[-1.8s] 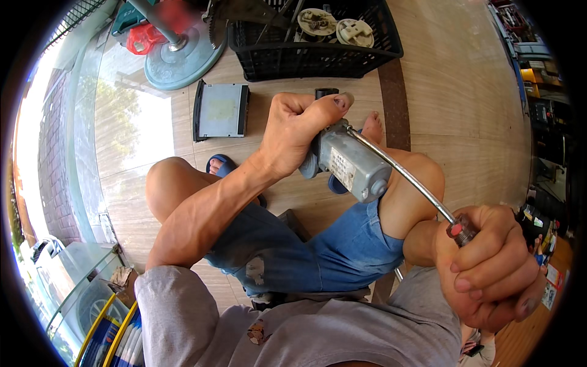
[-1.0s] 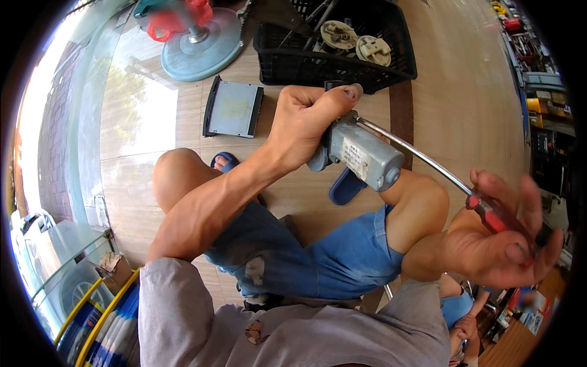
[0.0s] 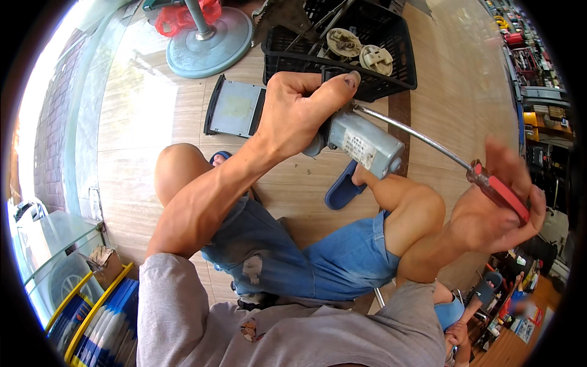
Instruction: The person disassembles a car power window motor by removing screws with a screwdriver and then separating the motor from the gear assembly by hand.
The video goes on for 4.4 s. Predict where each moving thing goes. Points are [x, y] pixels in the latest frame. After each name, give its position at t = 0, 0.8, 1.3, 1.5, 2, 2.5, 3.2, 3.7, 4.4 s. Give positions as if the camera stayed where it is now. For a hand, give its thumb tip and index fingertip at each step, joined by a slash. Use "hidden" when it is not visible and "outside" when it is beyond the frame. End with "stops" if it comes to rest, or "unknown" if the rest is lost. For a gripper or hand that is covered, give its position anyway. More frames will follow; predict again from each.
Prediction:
silver and black power window motor: [353, 136] [352, 121] [347, 117] [344, 114] [341, 118] [341, 113] [342, 118] [340, 113] [335, 108]
red-handled screwdriver: [453, 157] [447, 155] [443, 151] [443, 147] [441, 145] [441, 143] [439, 144] [435, 140] [437, 136]
left hand: [352, 79]/[337, 114] [345, 69]/[329, 104] [339, 61]/[324, 98] [334, 60]/[317, 95] [337, 63]/[321, 101] [331, 56]/[315, 94] [336, 60]/[316, 98] [333, 59]/[306, 96] [317, 47]/[310, 77]
right hand: [532, 195]/[546, 171] [480, 200]/[519, 183] [503, 195]/[531, 175] [510, 198]/[535, 173] [515, 197]/[536, 167] [490, 203]/[518, 184] [487, 190]/[521, 177] [478, 172]/[514, 172] [500, 196]/[525, 167]

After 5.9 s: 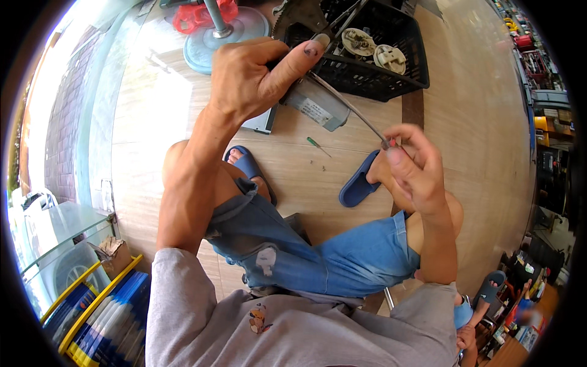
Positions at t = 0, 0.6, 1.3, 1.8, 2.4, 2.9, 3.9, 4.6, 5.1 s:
silver and black power window motor: [305, 96] [312, 99] [310, 96] [312, 106] [322, 98] [343, 106] [396, 74] [361, 57] [290, 31]
red-handled screwdriver: [369, 125] [370, 131] [368, 128] [367, 129] [386, 121] [394, 89] [464, 106] [361, 99] [311, 154]
left hand: [321, 52]/[286, 71] [330, 61]/[296, 70] [329, 58]/[292, 67] [327, 65]/[294, 77] [340, 64]/[304, 71] [366, 63]/[332, 89] [354, 53]/[379, 89] [358, 69]/[378, 88] [307, 43]/[303, 47]
right hand: [391, 152]/[385, 147] [394, 148]/[377, 150] [387, 143]/[373, 140] [381, 147]/[380, 135] [401, 133]/[397, 131] [367, 119]/[375, 98] [410, 109]/[428, 103] [370, 103]/[381, 96] [332, 138]/[328, 123]

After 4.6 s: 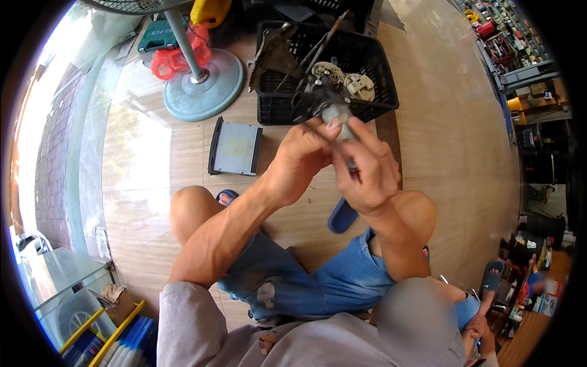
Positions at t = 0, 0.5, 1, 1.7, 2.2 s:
silver and black power window motor: [328, 106] [263, 88] [187, 84] [207, 63] [210, 71]
red-handled screwdriver: [332, 144] [295, 198] [343, 107] [311, 57] hidden
dark metal window regulator gear bracket: [273, 53] [273, 53] [273, 53] [292, 55] [293, 31]
left hand: [326, 121]/[346, 132] [280, 99]/[276, 102] [198, 86]/[200, 92] [220, 73]/[222, 80] [224, 88]/[225, 91]
right hand: [341, 144]/[350, 140] [311, 180]/[307, 169] [330, 123]/[328, 120] [286, 72]/[302, 48] [283, 51]/[292, 42]

